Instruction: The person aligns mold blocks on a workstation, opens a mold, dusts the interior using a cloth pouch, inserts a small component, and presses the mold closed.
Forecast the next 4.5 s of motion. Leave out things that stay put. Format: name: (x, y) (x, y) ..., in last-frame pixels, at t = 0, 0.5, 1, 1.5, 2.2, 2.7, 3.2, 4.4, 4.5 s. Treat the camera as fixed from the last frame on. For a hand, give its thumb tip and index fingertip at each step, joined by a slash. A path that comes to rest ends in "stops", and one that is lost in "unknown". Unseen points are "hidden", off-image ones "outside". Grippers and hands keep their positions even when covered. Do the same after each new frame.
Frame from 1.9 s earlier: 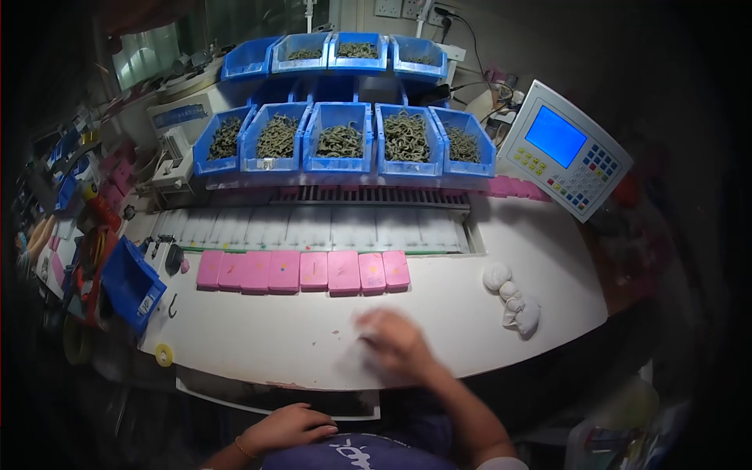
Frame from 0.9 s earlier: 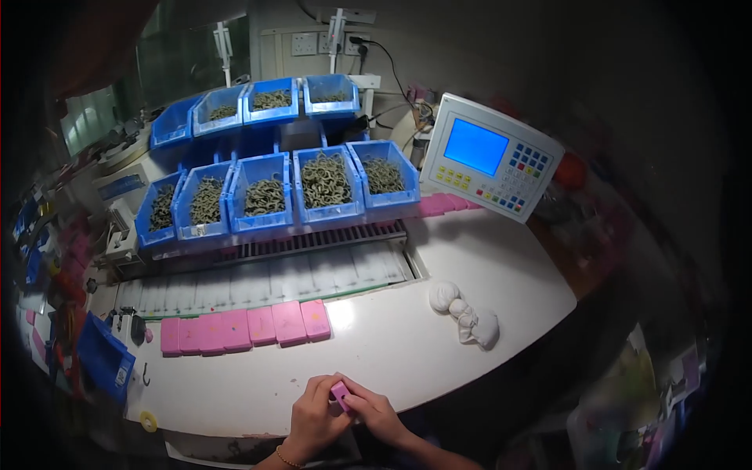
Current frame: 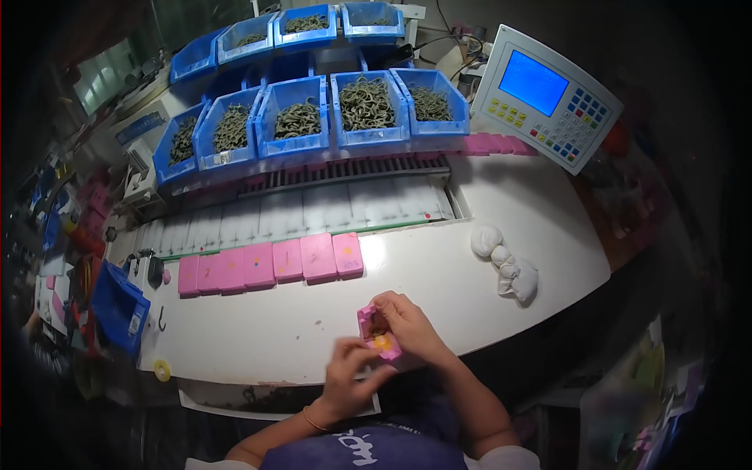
pink rubber mold block: (378, 334) (378, 337) (394, 337) (400, 333) (378, 331) (374, 338) (369, 339) stops
white cloth powder pouch: (505, 262) (505, 262) (505, 262) (505, 262) (505, 262) (505, 262) (490, 258) (490, 306) (490, 306)
green wax ring with stem: (378, 329) (371, 335) (391, 338) (404, 310) (421, 272) stops
left hand: (390, 372)/(376, 353) (356, 321)/(347, 335) (393, 345)/(376, 352) (391, 344)/(378, 350) (367, 330)/(361, 324) (370, 362)/(364, 307) (383, 381)/(361, 305) (381, 380)/(358, 308) (376, 369)/(359, 311)
right hand: (381, 298)/(373, 309) (386, 345)/(394, 323) (403, 349)/(407, 329) (402, 347)/(404, 341) (423, 283)/(433, 260) (388, 383)/(389, 376) (501, 279)/(489, 243) (414, 376)/(391, 358) (389, 380)/(374, 366)

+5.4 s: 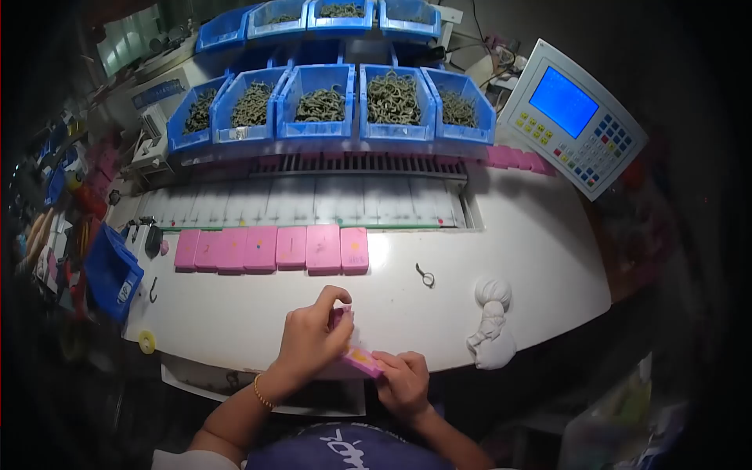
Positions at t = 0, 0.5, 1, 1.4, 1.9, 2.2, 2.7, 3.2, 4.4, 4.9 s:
pink rubber mold block: (356, 347) (363, 340) (353, 337) (357, 338) (309, 313) (294, 313) (246, 218) (169, 201) stops
green wax ring with stem: (425, 277) (425, 277) (425, 277) (425, 277) (427, 278) (424, 271) (430, 270) (430, 271) (404, 300) (399, 305)
left hand: (350, 322)/(346, 311) (358, 328)/(362, 315) (367, 356)/(364, 334) (368, 357)/(367, 338) (331, 347)/(330, 315) (306, 341)/(312, 308) (269, 224)/(248, 218) (298, 215)/(296, 195) (379, 304)/(382, 291) (378, 310)/(387, 322)
right hand: (377, 369)/(377, 361) (380, 368)/(377, 361) (368, 352)/(367, 331) (375, 349)/(373, 332) (426, 280)/(433, 266) (421, 277)/(425, 273) (429, 277)/(431, 276) (432, 276)/(434, 275) (403, 305)/(408, 298) (394, 333)/(395, 305)

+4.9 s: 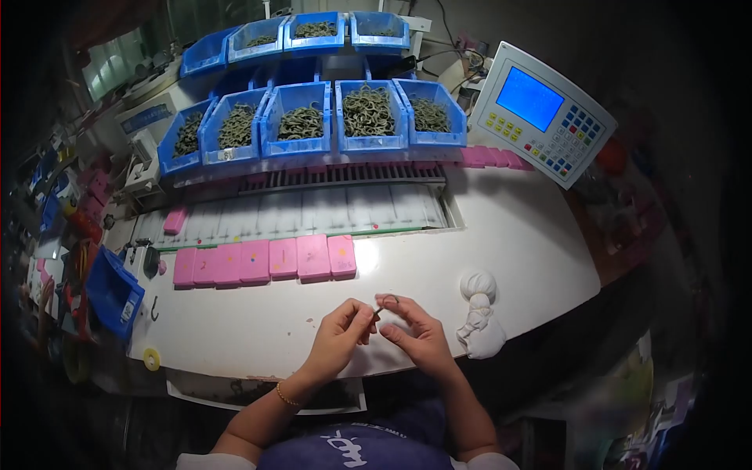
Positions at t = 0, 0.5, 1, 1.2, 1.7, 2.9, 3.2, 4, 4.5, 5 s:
green wax ring with stem: (387, 303) (397, 310) (384, 339) (393, 345) (390, 332) (389, 311) (382, 308) (348, 317) stops
row of pink mold blocks: (493, 157) (493, 157) (493, 157) (493, 157) (493, 157) (493, 157) (493, 157) (493, 157) (493, 157) (459, 155)
left hand: (367, 309)/(376, 319) (379, 330)/(383, 330) (376, 343)/(382, 345) (375, 350)/(384, 348) (372, 344)/(379, 334) (356, 390)/(352, 391) (320, 401)/(308, 404) (362, 376)/(344, 378) (425, 222)/(434, 207) (446, 169)/(450, 147)
right hand: (383, 329)/(382, 302) (386, 323)/(383, 320) (378, 342)/(384, 334) (379, 347)/(385, 339) (373, 342)/(378, 331) (382, 322)/(387, 316) (381, 320)/(389, 318) (392, 310)/(400, 300) (532, 200)/(539, 192) unknown

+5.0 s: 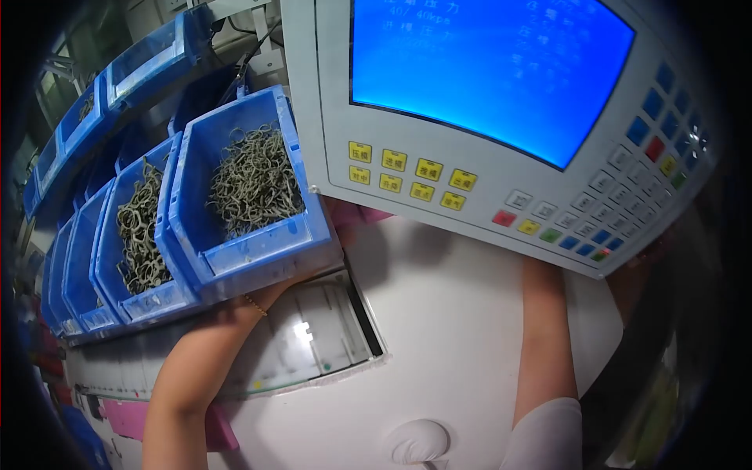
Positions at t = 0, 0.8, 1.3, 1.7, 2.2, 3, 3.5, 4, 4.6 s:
pink rubber mold block: (220, 428) (220, 428) (220, 428) (220, 428) (217, 425) outside outside outside outside
row of pink mold blocks: (358, 214) (379, 228) (521, 309) (509, 344) stops
left hand: (346, 237)/(345, 193) (391, 229)/(387, 200) (474, 370)/(440, 340) outside outside outside outside outside outside

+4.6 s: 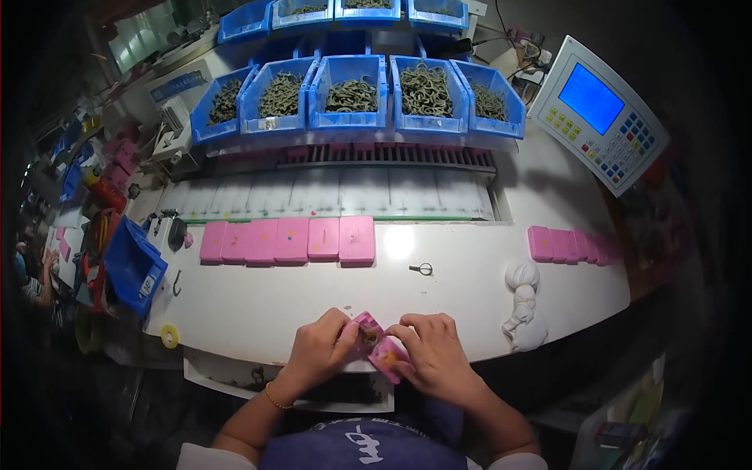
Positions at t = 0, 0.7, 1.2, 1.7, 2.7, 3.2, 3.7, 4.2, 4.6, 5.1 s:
pink rubber mold block: (378, 345) (383, 336) (391, 344) (375, 337) (370, 333) (371, 327) (385, 323) (387, 333) (388, 326) (345, 314)
white cloth powder pouch: (524, 304) (524, 304) (524, 304) (524, 304) (388, 336) (391, 315) (400, 306) (487, 299) stops
green wax ring with stem: (369, 336) (387, 342) (433, 289) (428, 279) stops
left hand: (359, 328)/(349, 330) (379, 346)/(368, 351) (385, 344)/(379, 342) (383, 353)/(370, 308) (381, 379)/(356, 303) (383, 366)/(352, 288) (393, 368)/(355, 288) (374, 336)/(362, 293) (379, 340)/(379, 317) (343, 326)/(335, 305)
right hand: (398, 359)/(392, 329) (389, 353)/(394, 336) (434, 300)/(439, 294) (394, 376)/(391, 364) (398, 370)/(375, 347) (398, 354)/(373, 334) (411, 322)/(384, 311) (382, 369)/(399, 302) (389, 338)/(391, 313) (389, 336)/(393, 310)

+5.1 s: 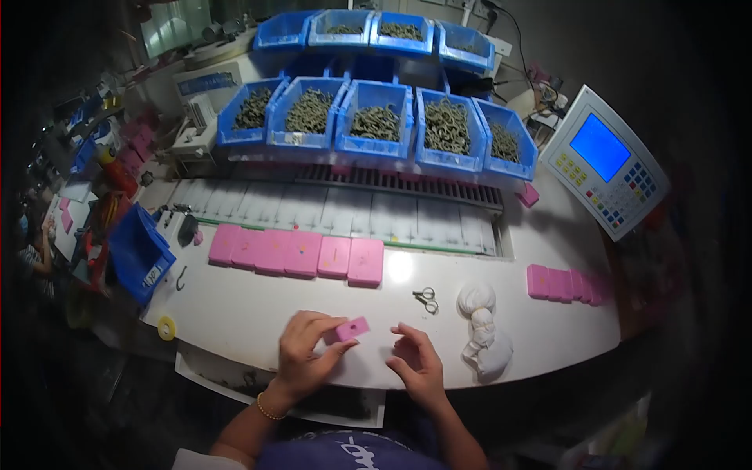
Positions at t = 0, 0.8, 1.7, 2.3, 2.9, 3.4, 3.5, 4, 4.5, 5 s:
pink rubber mold block: (349, 330) (370, 372) (382, 364) (398, 365) (399, 366) (404, 364) (400, 365) (401, 364) (383, 351) (298, 326)
left hand: (348, 341)/(343, 321) (378, 381)/(384, 354) (358, 329)/(396, 338) (383, 343)/(413, 346) (379, 341)/(416, 342) (410, 371)/(421, 351) (414, 377)/(418, 352) (403, 377)/(403, 354) (377, 359)/(373, 339) (307, 337)/(295, 302)
right hand: (389, 355)/(395, 331) (377, 376)/(374, 349) (388, 388)/(394, 393) (395, 383)/(402, 384) (400, 384)/(412, 391) (402, 370)/(411, 368) (401, 370)/(411, 359) (405, 371)/(409, 351) (404, 361)/(411, 347) (395, 363)/(396, 358)

